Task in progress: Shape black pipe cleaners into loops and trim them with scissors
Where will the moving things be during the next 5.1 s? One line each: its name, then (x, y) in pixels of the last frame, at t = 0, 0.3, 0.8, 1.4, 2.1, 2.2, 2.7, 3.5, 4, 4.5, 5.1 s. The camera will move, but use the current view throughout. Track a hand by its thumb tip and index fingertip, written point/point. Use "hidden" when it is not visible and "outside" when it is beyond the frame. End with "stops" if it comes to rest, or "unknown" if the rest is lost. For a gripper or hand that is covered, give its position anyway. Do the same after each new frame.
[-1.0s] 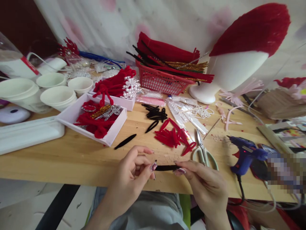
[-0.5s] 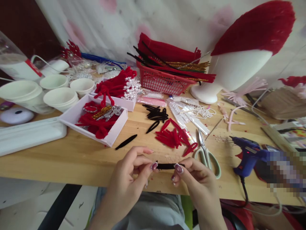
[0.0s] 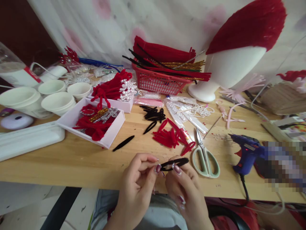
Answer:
black pipe cleaner loop: (173, 164) (171, 166) (165, 167) (162, 160) (145, 153) (145, 152) (155, 146) (160, 143) (159, 143) (159, 145) (160, 148)
scissors with pale green handles: (203, 151) (203, 151) (203, 151) (203, 151) (207, 152) (222, 150) (196, 175) (187, 184) (187, 183) (188, 184) (191, 187)
left hand: (160, 163)/(155, 163) (156, 164)/(147, 161) (150, 157)/(146, 154) (161, 154)/(160, 161) (146, 147)/(146, 148) (145, 146)/(146, 148) (158, 139)/(158, 141) (158, 134)/(159, 137) (157, 134)/(158, 140) (159, 135)/(163, 139) (162, 137)/(164, 142)
right hand: (174, 164)/(167, 171) (189, 158)/(181, 166) (180, 165)/(175, 165) (183, 162)/(181, 158) (206, 157)/(210, 161) (218, 158)/(215, 156) (196, 191)/(179, 174) (178, 195)/(176, 184) (179, 199)/(174, 185) (175, 195)/(176, 181) (180, 200)/(178, 181)

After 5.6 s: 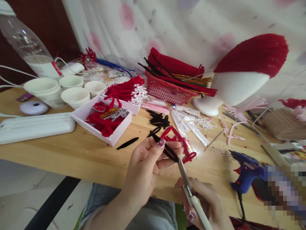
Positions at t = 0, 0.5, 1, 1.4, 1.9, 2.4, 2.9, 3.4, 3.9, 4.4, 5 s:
black pipe cleaner loop: (165, 148) (165, 147) (166, 148) (166, 148) (167, 149) (168, 151) (164, 146) (175, 144) stops
left hand: (166, 139)/(170, 144) (164, 139)/(169, 143) (165, 140)/(168, 142) (166, 140)/(169, 142) (167, 140)/(168, 145) (170, 142)/(170, 146) (165, 137)/(166, 141) (181, 138)/(177, 141) (179, 137)/(176, 141) (177, 137)/(178, 140) (179, 140)/(177, 141)
right hand: (182, 210)/(175, 187) (179, 206)/(174, 189) (181, 204)/(175, 185) (188, 210)/(174, 191) (180, 203)/(176, 191) (185, 210)/(177, 190) (189, 217)/(178, 189) (189, 209)/(182, 188) (190, 204)/(180, 191) (191, 209)/(181, 192) (196, 209)/(183, 192)

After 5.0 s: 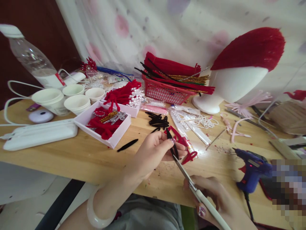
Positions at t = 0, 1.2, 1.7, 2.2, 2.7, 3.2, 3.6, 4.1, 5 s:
black pipe cleaner loop: (172, 143) (173, 145) (174, 144) (174, 145) (171, 145) (176, 152) (175, 152) (171, 141) (181, 147)
scissors with pale green handles: (195, 188) (195, 192) (197, 191) (196, 189) (196, 195) (199, 198) (198, 198) (198, 197) (204, 186)
left hand: (176, 139)/(173, 141) (176, 138)/(176, 142) (179, 140)/(179, 142) (178, 140)/(179, 143) (175, 141)/(176, 144) (178, 148)/(180, 150) (178, 149)/(179, 151) (171, 134)/(176, 137) (184, 140)/(185, 142)
right hand: (195, 209)/(185, 192) (187, 209)/(188, 202) (198, 214)/(185, 196) (194, 206)/(188, 198) (188, 217)/(187, 204) (202, 225)/(186, 199) (201, 225)/(187, 203) (197, 226)/(186, 198) (205, 205)/(191, 191)

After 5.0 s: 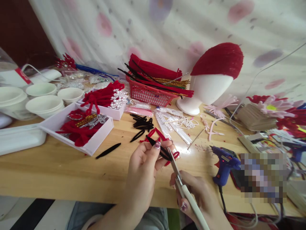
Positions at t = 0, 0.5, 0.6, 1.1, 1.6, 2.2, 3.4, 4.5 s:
scissors with pale green handles: (182, 185) (183, 188) (183, 188) (182, 188) (182, 188) (181, 187) (181, 187) (182, 192)
left hand: (163, 142)/(164, 144) (161, 141)/(164, 145) (162, 142)/(164, 146) (161, 142)/(165, 146) (162, 143)/(166, 145) (159, 141)/(161, 144) (157, 138)/(159, 142) (163, 138)/(165, 139)
right hand: (180, 205)/(172, 192) (184, 209)/(170, 193) (183, 208)/(170, 191) (180, 203)/(171, 193) (181, 208)/(170, 194) (178, 206)/(171, 194) (181, 206)/(169, 192) (186, 220)/(172, 194)

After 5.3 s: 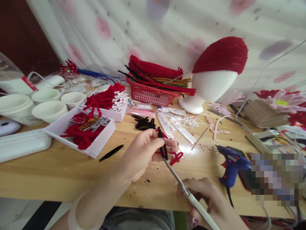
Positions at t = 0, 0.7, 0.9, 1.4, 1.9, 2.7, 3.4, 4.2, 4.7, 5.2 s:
black pipe cleaner loop: (163, 144) (163, 145) (163, 145) (163, 145) (163, 145) (161, 144) (160, 144) (161, 144) (157, 142) (160, 147)
scissors with pale green handles: (188, 193) (186, 192) (186, 191) (187, 191) (187, 192) (189, 185) (187, 184) (188, 184) (188, 191) (193, 192)
left hand: (166, 138)/(167, 140) (166, 138)/(167, 140) (165, 138)/(166, 139) (165, 139)/(168, 140) (165, 138)/(167, 141) (163, 137)/(165, 139) (161, 137)/(165, 140) (163, 138)/(165, 140) (157, 134)/(160, 135) (162, 139)/(166, 138)
right hand: (180, 210)/(179, 203) (181, 216)/(181, 203) (186, 218)/(178, 196) (186, 215)/(178, 199) (185, 216)/(182, 204) (189, 205)/(176, 187) (181, 199)/(177, 191) (183, 202)/(178, 192) (188, 217)/(177, 191) (193, 216)/(180, 187)

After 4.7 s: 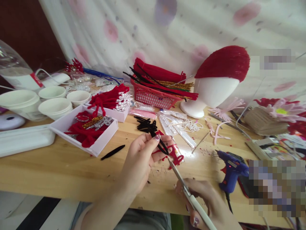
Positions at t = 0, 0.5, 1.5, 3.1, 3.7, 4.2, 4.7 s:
black pipe cleaner loop: (160, 143) (163, 148) (164, 148) (158, 144) (144, 139) (122, 142) hidden
scissors with pale green handles: (188, 194) (193, 195) (192, 198) hidden (200, 181) (211, 175) (208, 178)
left hand: (160, 135)/(163, 137) (166, 140)/(169, 140) (166, 141)/(168, 143) (159, 136)/(158, 139) (146, 132)/(147, 133) (122, 143)/(126, 141) (136, 139)/(139, 143)

